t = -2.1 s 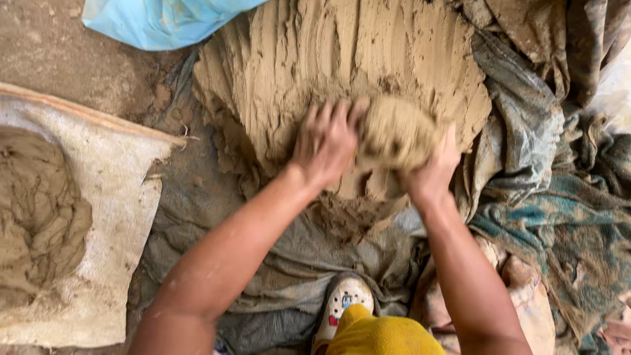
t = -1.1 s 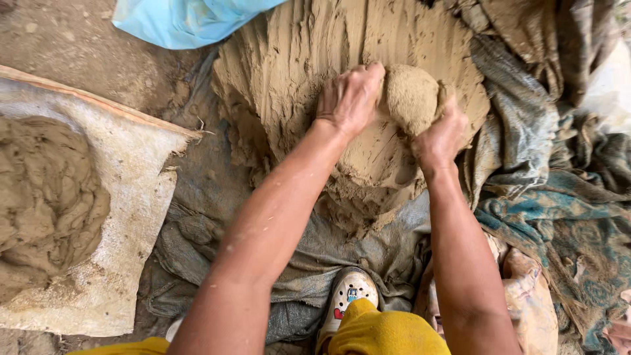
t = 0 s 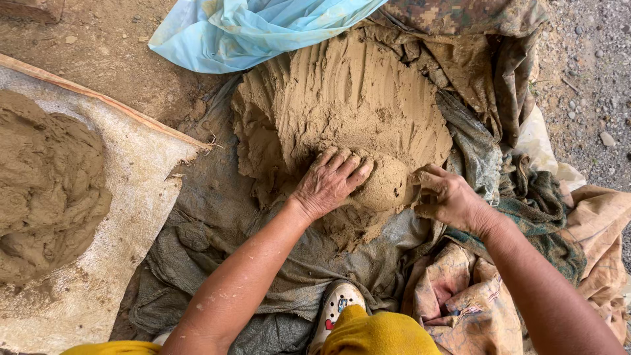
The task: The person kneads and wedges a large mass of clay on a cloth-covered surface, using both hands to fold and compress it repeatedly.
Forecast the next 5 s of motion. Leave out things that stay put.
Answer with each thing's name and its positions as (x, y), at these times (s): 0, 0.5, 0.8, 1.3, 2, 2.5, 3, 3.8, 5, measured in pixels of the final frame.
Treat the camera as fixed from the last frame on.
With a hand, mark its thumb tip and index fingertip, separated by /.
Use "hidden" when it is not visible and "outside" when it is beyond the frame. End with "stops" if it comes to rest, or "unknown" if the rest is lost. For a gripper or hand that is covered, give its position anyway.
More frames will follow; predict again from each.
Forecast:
kneaded lump of brown clay: (380, 181) (393, 156) (395, 133) (398, 132) (398, 130) (398, 130) (398, 130) (393, 128) (391, 129)
left hand: (352, 196)/(371, 160) (384, 175)/(374, 129) (358, 115)/(357, 126) (360, 119)/(362, 124) (358, 120)/(362, 123) (359, 122)/(365, 123) (357, 122)/(364, 120) (352, 119)/(362, 117) (355, 121)/(356, 120)
right hand: (416, 210)/(409, 187) (456, 204)/(448, 192) (496, 222)/(483, 213) (410, 193)/(402, 183) (410, 173)/(397, 165) (426, 159)/(429, 160) (436, 149)/(436, 139) (458, 164)/(452, 147) (487, 143)/(482, 140)

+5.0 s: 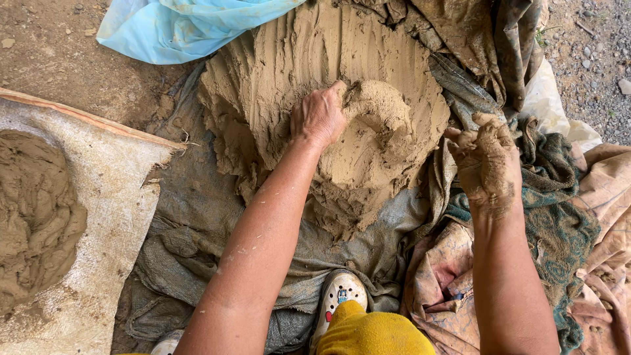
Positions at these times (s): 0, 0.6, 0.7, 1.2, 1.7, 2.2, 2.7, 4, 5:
handful strip of wet clay: hidden hidden hidden hidden (332, 225) (514, 206) hidden hidden hidden
left hand: (338, 102)/(340, 102) (334, 98)/(342, 98) (353, 104)/(343, 100) (337, 103)/(340, 101) (337, 103)/(343, 101) (335, 103)/(341, 104) (334, 104)/(339, 101) (339, 106)/(345, 105) (342, 109)/(345, 100)
right hand: (485, 119)/(479, 116) (537, 168)/(533, 162) (512, 157)/(523, 145) (333, 188)/(351, 140) (335, 218)/(334, 215) (457, 220)/(507, 203) (375, 170)/(359, 153) (378, 154)/(383, 149) (370, 161)/(375, 149)

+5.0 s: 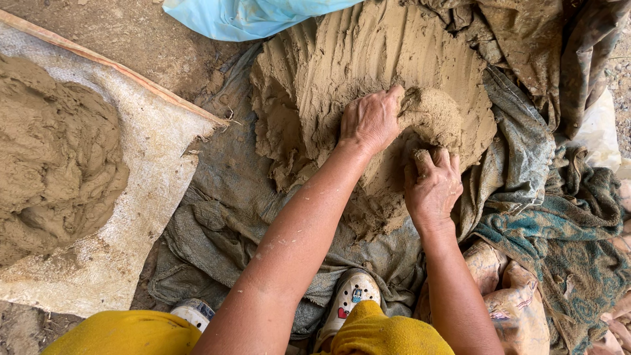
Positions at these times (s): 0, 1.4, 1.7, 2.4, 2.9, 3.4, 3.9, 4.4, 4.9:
kneaded lump of brown clay: (431, 116) (427, 113) (426, 113) (426, 113) (427, 115) (424, 113) (422, 127) (409, 181) (427, 121)
left hand: (389, 108)/(393, 100) (379, 102)/(387, 99) (378, 101)/(386, 100) (379, 100)/(386, 99) (382, 97)/(387, 102) (379, 99)/(383, 102) (394, 132)/(387, 103) (387, 210)/(413, 140) (397, 110)/(397, 102)
right hand: (409, 165)/(417, 153) (440, 211)/(441, 177) (464, 190)/(470, 171) (462, 188)/(466, 168) (452, 199)/(448, 181) (563, 193)/(554, 172) (482, 89)/(474, 84) (402, 202)/(443, 169) (448, 149)/(446, 124)

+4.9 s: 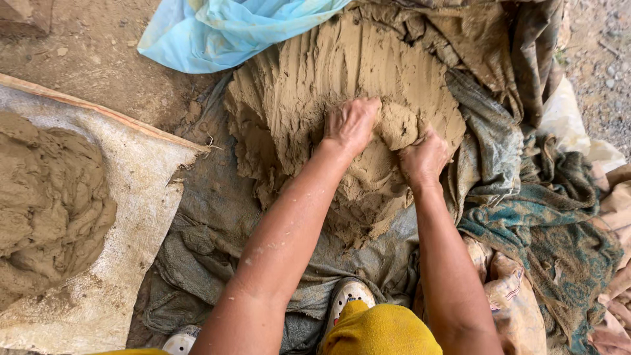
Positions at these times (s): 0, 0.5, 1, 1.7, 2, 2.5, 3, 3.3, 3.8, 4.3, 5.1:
kneaded lump of brown clay: (396, 126) (390, 131) (394, 125) (382, 138) (367, 223) (372, 151) (386, 174) (386, 175) (404, 109) (382, 181) (383, 186)
left hand: (366, 119)/(366, 112) (356, 135)/(379, 102) (388, 205)/(359, 136) (329, 143)/(334, 124) (340, 211)/(316, 196) (356, 183)/(379, 146) (378, 207)/(364, 126) (360, 165)/(368, 148) (361, 117)/(370, 94) (357, 188)/(383, 154) (351, 210)/(368, 146)
right hand: (421, 149)/(416, 127) (416, 132)/(412, 126) (420, 133)/(421, 119) (409, 149)/(424, 135) (386, 233)/(403, 226) (411, 203)/(424, 189) (376, 211)/(424, 152) (373, 197)/(414, 162) (422, 134)/(424, 118) (374, 211)/(421, 171) (381, 232)/(435, 179)

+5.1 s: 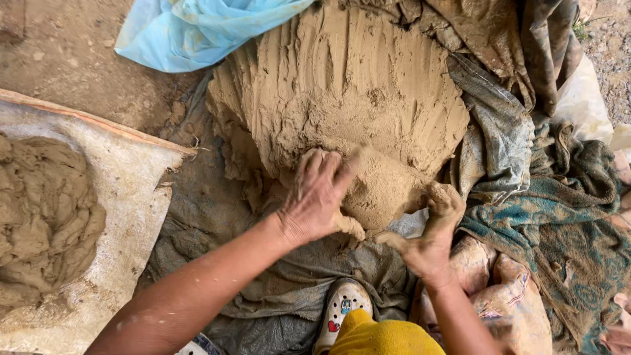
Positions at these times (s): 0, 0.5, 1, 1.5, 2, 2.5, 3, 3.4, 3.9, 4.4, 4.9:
kneaded lump of brown clay: (378, 187) (410, 100) (370, 180) (407, 97) (373, 178) (383, 120) (389, 166) (378, 162) (373, 146) (378, 130) (387, 120)
left hand: (346, 211)/(359, 146) (367, 82)/(378, 74) (358, 223)/(366, 160) (369, 85)/(382, 70) (366, 210)/(374, 177) (374, 127)/(389, 112) (383, 200)/(350, 132) (343, 165)/(342, 126) (336, 148)/(340, 115) (369, 159)/(333, 121) (331, 136)/(339, 102)
right hand: (374, 236)/(432, 181) (413, 114)/(435, 91) (360, 223)/(408, 178) (413, 119)/(431, 97) (371, 225)/(390, 190) (396, 146)/(413, 125) (392, 180)/(432, 166) (389, 204)/(421, 172) (402, 154)/(408, 126) (409, 129)/(412, 114) (429, 144)/(443, 127)

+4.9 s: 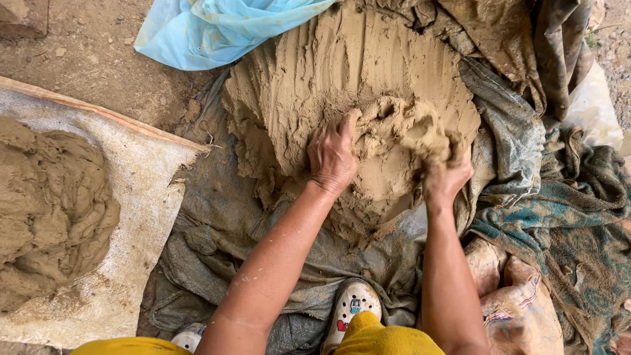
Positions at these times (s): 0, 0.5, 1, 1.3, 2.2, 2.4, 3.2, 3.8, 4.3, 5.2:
left hand: (341, 143)/(352, 110) (385, 181)/(365, 135) (376, 163)/(358, 129) (364, 191)/(363, 159) (379, 159)/(349, 111) (346, 134)/(350, 109) (343, 141)/(348, 112) (342, 141)/(346, 113) (343, 141)/(345, 111) (351, 141)/(349, 110)
right hand: (437, 153)/(451, 136) (439, 150)/(450, 134) (409, 165)/(466, 150) (440, 144)/(457, 128) (447, 137)/(462, 127) (449, 171)/(501, 152) (400, 186)/(432, 186) (388, 274)/(386, 269) (488, 200)/(490, 181) (415, 172)/(408, 154)

